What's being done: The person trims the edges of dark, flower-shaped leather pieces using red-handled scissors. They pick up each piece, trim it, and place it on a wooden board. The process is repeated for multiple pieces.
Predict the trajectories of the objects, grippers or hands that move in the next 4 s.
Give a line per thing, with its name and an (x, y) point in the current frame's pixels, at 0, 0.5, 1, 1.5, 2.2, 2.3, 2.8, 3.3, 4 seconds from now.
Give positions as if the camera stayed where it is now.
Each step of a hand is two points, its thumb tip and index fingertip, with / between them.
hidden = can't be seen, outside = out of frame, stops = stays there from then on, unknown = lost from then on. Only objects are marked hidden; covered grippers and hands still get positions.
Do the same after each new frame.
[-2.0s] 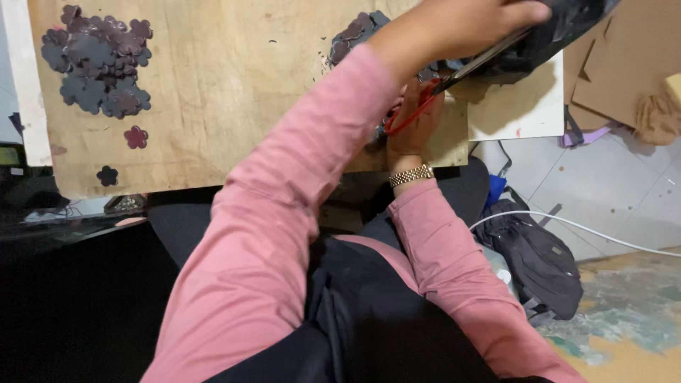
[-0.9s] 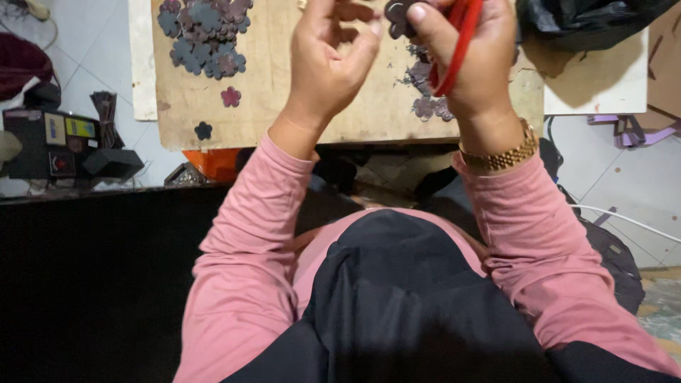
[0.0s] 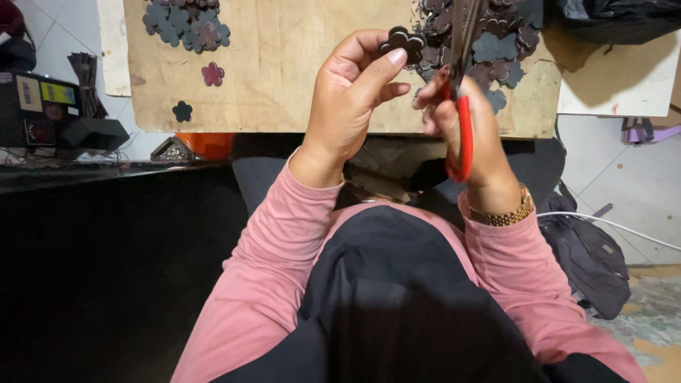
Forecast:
red-handled scissors: (456, 85) (425, 115) (428, 113) (435, 119) (434, 120) (434, 120) (434, 128) (433, 127) (429, 117)
dark brown leather flower: (403, 45) (409, 51) (422, 54) (430, 61) (425, 63) (426, 63) (417, 69) (418, 73) (416, 65)
left hand: (395, 57)/(397, 42) (401, 63)/(391, 54) (413, 64)/(401, 57) (419, 72)/(408, 64) (414, 74)/(404, 66) (414, 73)/(405, 67) (407, 81)/(396, 49) (407, 88)/(391, 39) (407, 78)/(393, 41)
right hand: (443, 108)/(428, 92) (420, 142)/(395, 113) (425, 136)/(398, 118) (434, 139)/(408, 131) (432, 141)/(417, 143) (430, 140)/(416, 142) (439, 150)/(409, 143) (430, 150)/(415, 144) (427, 139)/(415, 139)

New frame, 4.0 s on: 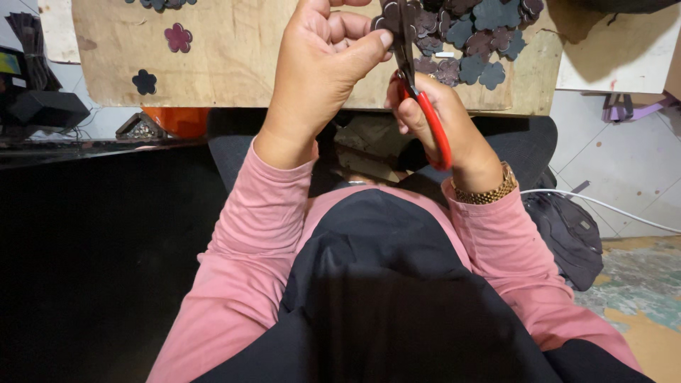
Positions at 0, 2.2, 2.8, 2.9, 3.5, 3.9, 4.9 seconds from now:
dark brown leather flower: (395, 22) (348, 9) (365, 14) (373, 19) (386, 18) stops
left hand: (384, 37)/outside (347, 11)/outside (367, 27)/(366, 6) (372, 26)/(368, 15) (376, 29)/outside (378, 29)/outside (377, 33)/(374, 34)

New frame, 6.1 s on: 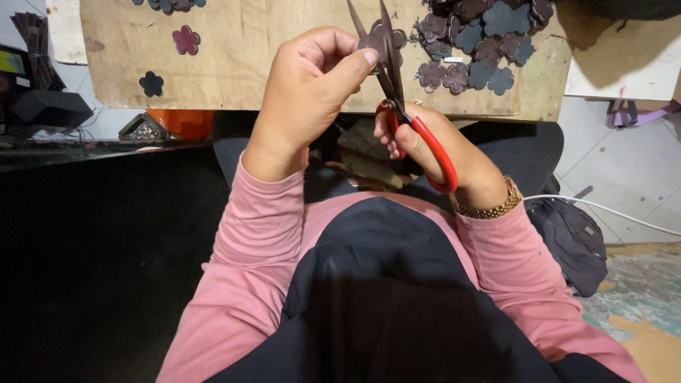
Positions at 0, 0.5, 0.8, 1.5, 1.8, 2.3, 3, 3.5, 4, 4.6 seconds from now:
red-handled scissors: (398, 105) (398, 106) (398, 104) (401, 98) (484, 38) (482, 29) (410, 88) (404, 90) stops
dark brown leather flower: (382, 41) (385, 46) (387, 43) (384, 29) (399, 25) (387, 27) (373, 22) (388, 26) stops
left hand: (370, 53)/(369, 61) (372, 58)/(370, 64) (374, 56)/(371, 62) (372, 42)/(374, 45) (386, 43)/(389, 41) (384, 34)/(387, 36) (371, 35)/(373, 20) (384, 44)/(369, 13) stops
right hand: (400, 131)/(382, 135) (404, 128)/(385, 137) (406, 125)/(387, 136) (399, 122)/(387, 129) (419, 62)/(419, 67) (414, 50)/(436, 41) (389, 111)/(386, 98) (388, 112)/(379, 108) (391, 102)/(381, 110) (396, 100)/(385, 115)

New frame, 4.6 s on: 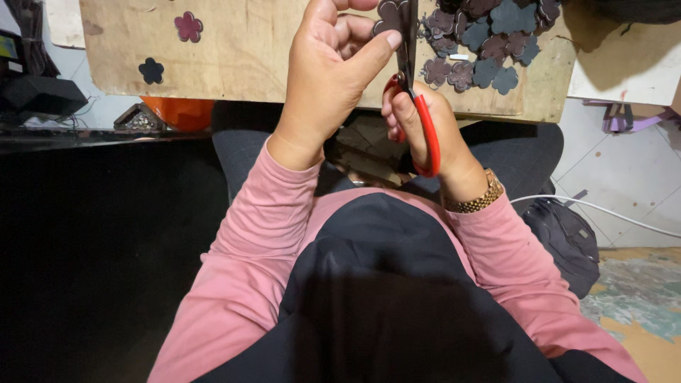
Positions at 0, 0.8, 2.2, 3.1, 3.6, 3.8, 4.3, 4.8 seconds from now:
red-handled scissors: (408, 84) (406, 76) (397, 89) (425, 75) (480, 38) (483, 34) (477, 31) (406, 86)
dark brown leather flower: (396, 20) (401, 15) (389, 26) (386, 12) (403, 39) (404, 33) (386, 24) (389, 12)
left hand: (390, 38)/(375, 11) (392, 33)/(394, 36) (380, 39)/(375, 49) (374, 26)/(369, 16) (397, 48)/(393, 40) (399, 40)/(396, 34) (384, 35)/(378, 23) (384, 27)/(378, 2)
right hand: (400, 97)/(387, 112) (406, 89)/(382, 107) (396, 106)/(382, 120) (408, 93)/(392, 90) (413, 57)/(429, 40) (416, 51)/(429, 37) (423, 49)/(437, 34) (384, 112)/(381, 91)

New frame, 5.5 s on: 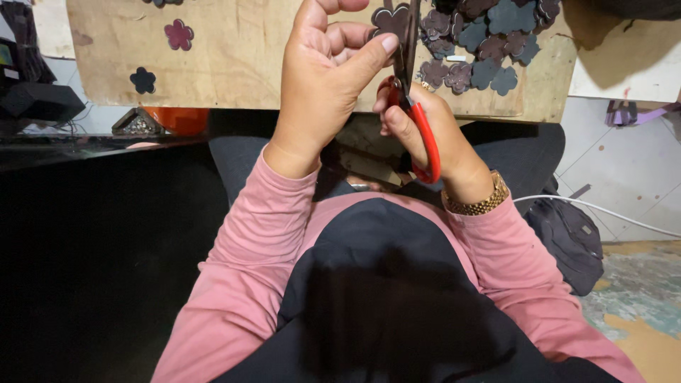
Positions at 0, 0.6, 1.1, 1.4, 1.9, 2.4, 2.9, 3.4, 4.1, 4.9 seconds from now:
red-handled scissors: (404, 94) (404, 88) (405, 81) (400, 81) (395, 82) (393, 86) (395, 89) (397, 88) (476, 31) (492, 17)
dark brown leather flower: (393, 24) (392, 22) (399, 16) (396, 18) (381, 6) (380, 25) (381, 27) (387, 32) (406, 32) (398, 26)
left hand: (385, 42)/(361, 3) (387, 41)/outside (389, 42)/(391, 38) (387, 40)/(391, 37) (372, 27)/(374, 30) (371, 40)/(373, 43) (372, 42)/(372, 47) (380, 45)/(382, 49) (396, 49)/(398, 46) (385, 26)/(391, 33)
right hand: (389, 114)/(379, 108) (395, 106)/(383, 113) (401, 99)/(381, 109) (399, 99)/(378, 107) (394, 103)/(371, 107) (388, 109)/(376, 115) (390, 109)/(381, 119) (391, 107)/(376, 115) (414, 50)/(422, 34) (427, 43)/(439, 31)

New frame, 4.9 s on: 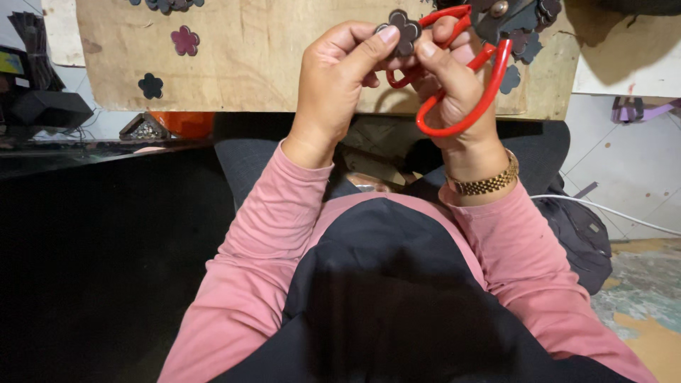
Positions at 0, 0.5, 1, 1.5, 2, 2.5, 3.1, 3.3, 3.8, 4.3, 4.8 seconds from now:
red-handled scissors: (492, 21) (425, 73) (414, 84) (413, 81) (458, 57) (482, 47) (512, 44) (513, 45) (429, 66) (409, 89) (407, 94)
dark brown leather flower: (399, 32) (389, 13) (408, 26) (408, 29) (403, 34) (415, 46) (421, 56) (422, 53) (395, 22) (396, 34) (394, 44)
left hand: (386, 32)/(392, 38) (379, 27)/(382, 10) (398, 40)/(385, 11) (398, 43)/(383, 13) (392, 44)/(381, 34) (414, 48)/(411, 48) (416, 49)/(419, 47) (418, 54)/(421, 42) (389, 40)/(384, 6) (386, 47)/outside (385, 56)/outside
right hand: (428, 48)/(440, 36) (395, 96)/(397, 87) (396, 106)/(388, 93) (405, 98)/(389, 101) (422, 77)/(413, 70) (424, 66)/(439, 44) (443, 61)/(460, 47) (443, 60)/(461, 46) (397, 95)/(400, 81) (378, 120)/(389, 96) (385, 121)/(387, 105)

